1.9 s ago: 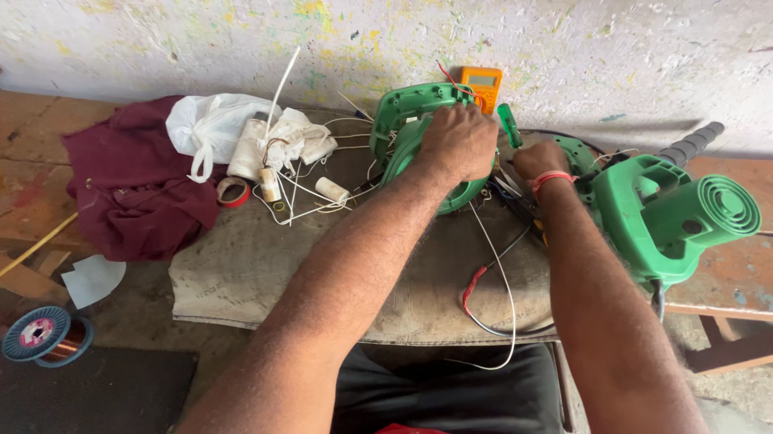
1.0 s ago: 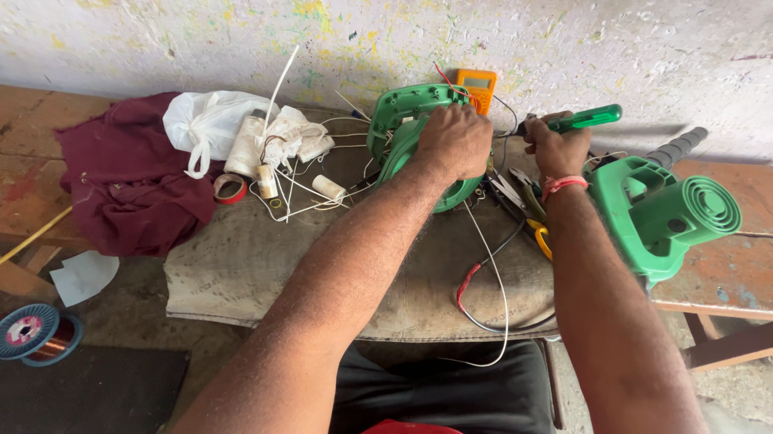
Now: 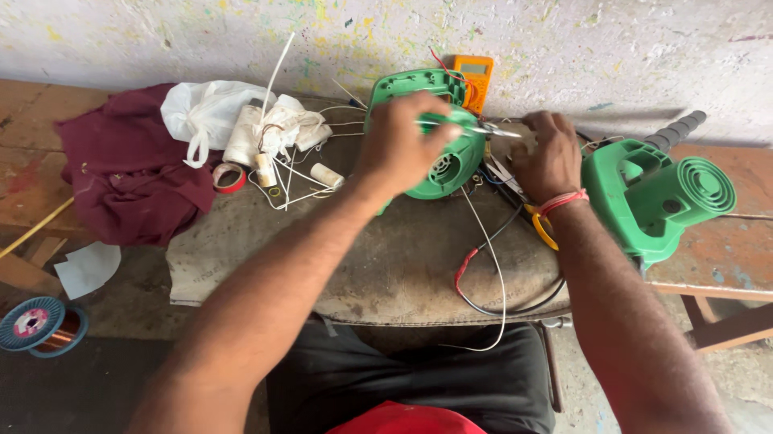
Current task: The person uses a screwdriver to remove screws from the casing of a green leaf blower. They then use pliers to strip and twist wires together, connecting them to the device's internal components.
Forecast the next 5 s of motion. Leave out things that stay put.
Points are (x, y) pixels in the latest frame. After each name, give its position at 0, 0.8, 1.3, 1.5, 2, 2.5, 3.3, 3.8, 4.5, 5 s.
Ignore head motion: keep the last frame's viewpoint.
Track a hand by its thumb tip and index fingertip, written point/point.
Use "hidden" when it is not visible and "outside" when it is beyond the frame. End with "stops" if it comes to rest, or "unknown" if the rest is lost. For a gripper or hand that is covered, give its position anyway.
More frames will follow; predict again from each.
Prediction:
green-handled screwdriver: (461, 125) (436, 166) (367, 155) (350, 172) (338, 186) (346, 191) (369, 185) (438, 163) (413, 183) (402, 194)
green-handled pliers: (539, 185) (539, 185) (539, 185) (539, 185) (539, 185) (539, 185) (539, 185) (539, 185) (538, 147) (538, 123)
black tape strip: (488, 127) (467, 153) (542, 123) (564, 129) (621, 100) hidden hidden hidden hidden hidden
left hand: (455, 129)/(446, 115) (406, 169)/(399, 168) (342, 166)/(331, 163) (324, 182)/(315, 180) (311, 195)/(308, 193) (316, 200)/(313, 196) (353, 208)/(345, 197) (425, 193)/(433, 187) (419, 201)/(421, 189) (405, 212)/(406, 203)
right hand: (519, 143)/(525, 123) (489, 156)/(494, 153) (563, 126)/(598, 123) (578, 128)/(592, 128) (635, 103)/(664, 88) (625, 114)/(634, 105) (501, 154)/(455, 157) (442, 156)/(424, 161) (506, 156)/(518, 160) (550, 138)/(561, 126)

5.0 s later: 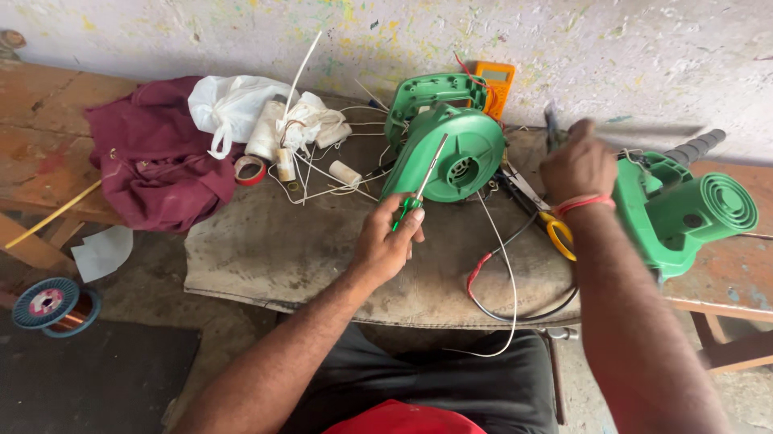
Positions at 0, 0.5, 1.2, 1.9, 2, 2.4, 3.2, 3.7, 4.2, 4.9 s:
green-handled screwdriver: (418, 195) (420, 176) (421, 178) (435, 179) (431, 179) (443, 181) (449, 183) (441, 185) (442, 186) (411, 181)
green-handled pliers: (554, 133) (580, 121) (548, 178) (495, 205) (478, 207) (472, 210) (468, 219) (459, 225) (463, 222) (544, 182)
left hand: (421, 213)/(422, 204) (423, 189)/(427, 182) (426, 191)/(427, 184) (436, 197)/(430, 174) (434, 194)/(430, 174) (434, 196)/(435, 186) (438, 208)/(438, 189) (436, 204)/(435, 187) (433, 206)/(428, 197) (415, 197)/(411, 187)
right hand: (566, 148)/(578, 136) (601, 131)/(582, 139) (513, 185)/(546, 188) (484, 224)/(504, 227) (477, 243)/(485, 236) (486, 245)/(469, 204) (481, 259)/(464, 196) (454, 264)/(460, 203) (478, 251)/(457, 202) (527, 203)/(529, 195)

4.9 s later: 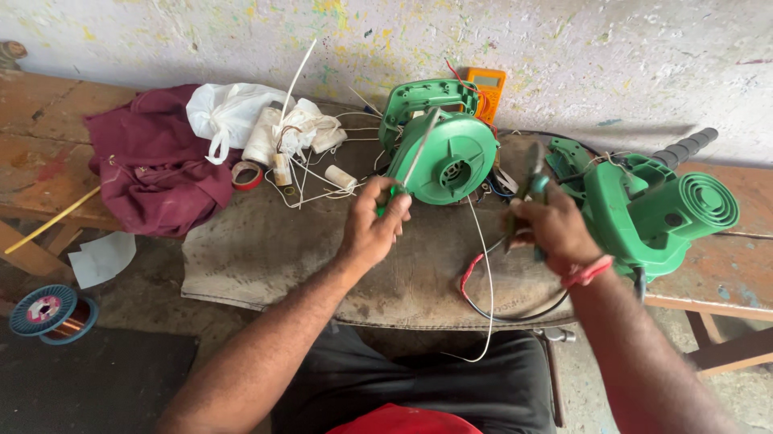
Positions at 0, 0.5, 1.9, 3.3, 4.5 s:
green-handled screwdriver: (403, 183) (422, 196) (445, 221) (426, 206) (506, 154)
left hand: (408, 199)/(404, 190) (419, 216)/(412, 201) (427, 224)/(421, 206) (420, 224)/(419, 203) (455, 142)/(429, 100)
right hand: (518, 203)/(520, 197) (520, 203)/(543, 173) (499, 233)/(473, 208) (427, 208)/(427, 208) (522, 174)/(533, 159)

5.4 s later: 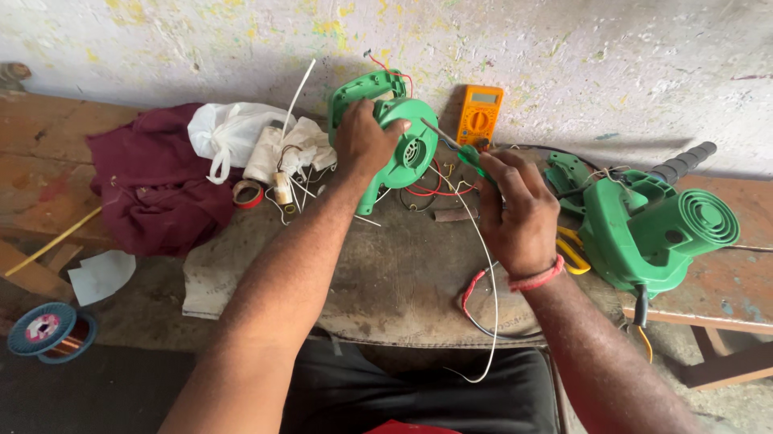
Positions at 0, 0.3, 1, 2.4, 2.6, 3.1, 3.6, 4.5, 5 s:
green-handled screwdriver: (465, 153) (445, 144) (432, 135) (444, 130) (440, 140) (438, 131) (434, 127) (442, 133) (429, 132)
right hand: (488, 179)/(486, 156) (467, 170)/(462, 147) (456, 166)/(441, 143) (468, 152)/(471, 131) (463, 140)/(475, 159) (453, 143)/(470, 136) (452, 148)/(459, 136) (440, 144)/(457, 120) (431, 134)/(457, 145)

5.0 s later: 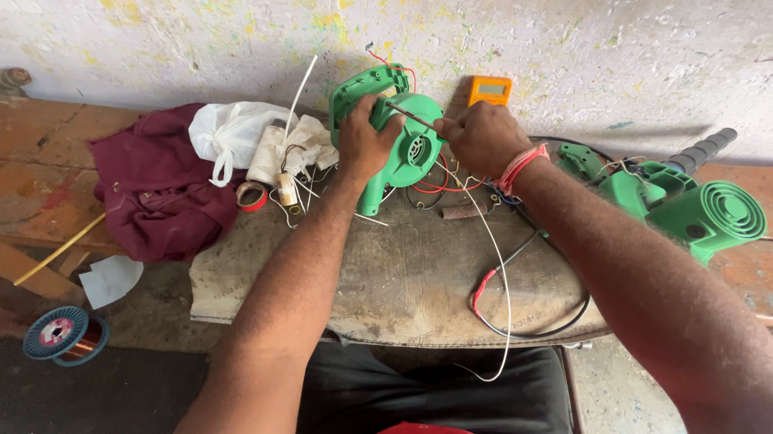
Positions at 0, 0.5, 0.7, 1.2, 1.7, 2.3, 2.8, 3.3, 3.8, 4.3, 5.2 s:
green-handled screwdriver: (429, 125) (425, 123) (439, 128) (429, 126) (431, 122) (426, 120) (425, 121) (446, 218) (439, 219) (442, 218) (434, 218)
left hand: (401, 118)/(386, 102) (400, 117)/(385, 103) (401, 117)/(385, 101) (401, 118)/(385, 102) (401, 117)/(384, 101) (401, 117)/(383, 101) (400, 118)/(383, 102) (396, 190)/(352, 139) stops
right hand: (431, 128)/(459, 138) (438, 133)/(463, 136) (438, 137)/(458, 119) (434, 130)/(459, 151) (445, 137)/(463, 130) (450, 136)/(458, 120) (429, 127)/(470, 112) (455, 232)/(457, 217) (447, 237)/(448, 222) (453, 241)/(449, 222) (456, 251)/(444, 238)

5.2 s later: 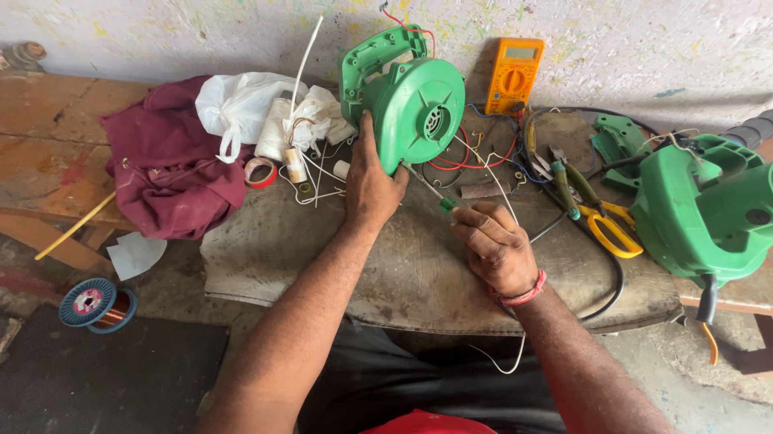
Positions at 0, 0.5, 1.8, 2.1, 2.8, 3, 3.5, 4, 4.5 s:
green-handled screwdriver: (444, 201) (456, 185) (451, 189) stops
right hand: (469, 236)/(455, 223) (475, 197)/(486, 179) (470, 211)/(475, 194) (469, 211)/(474, 191) (469, 215)/(473, 193) (466, 207)/(472, 187) (464, 209)/(470, 188) (471, 210)/(475, 191) (463, 206)/(467, 187)

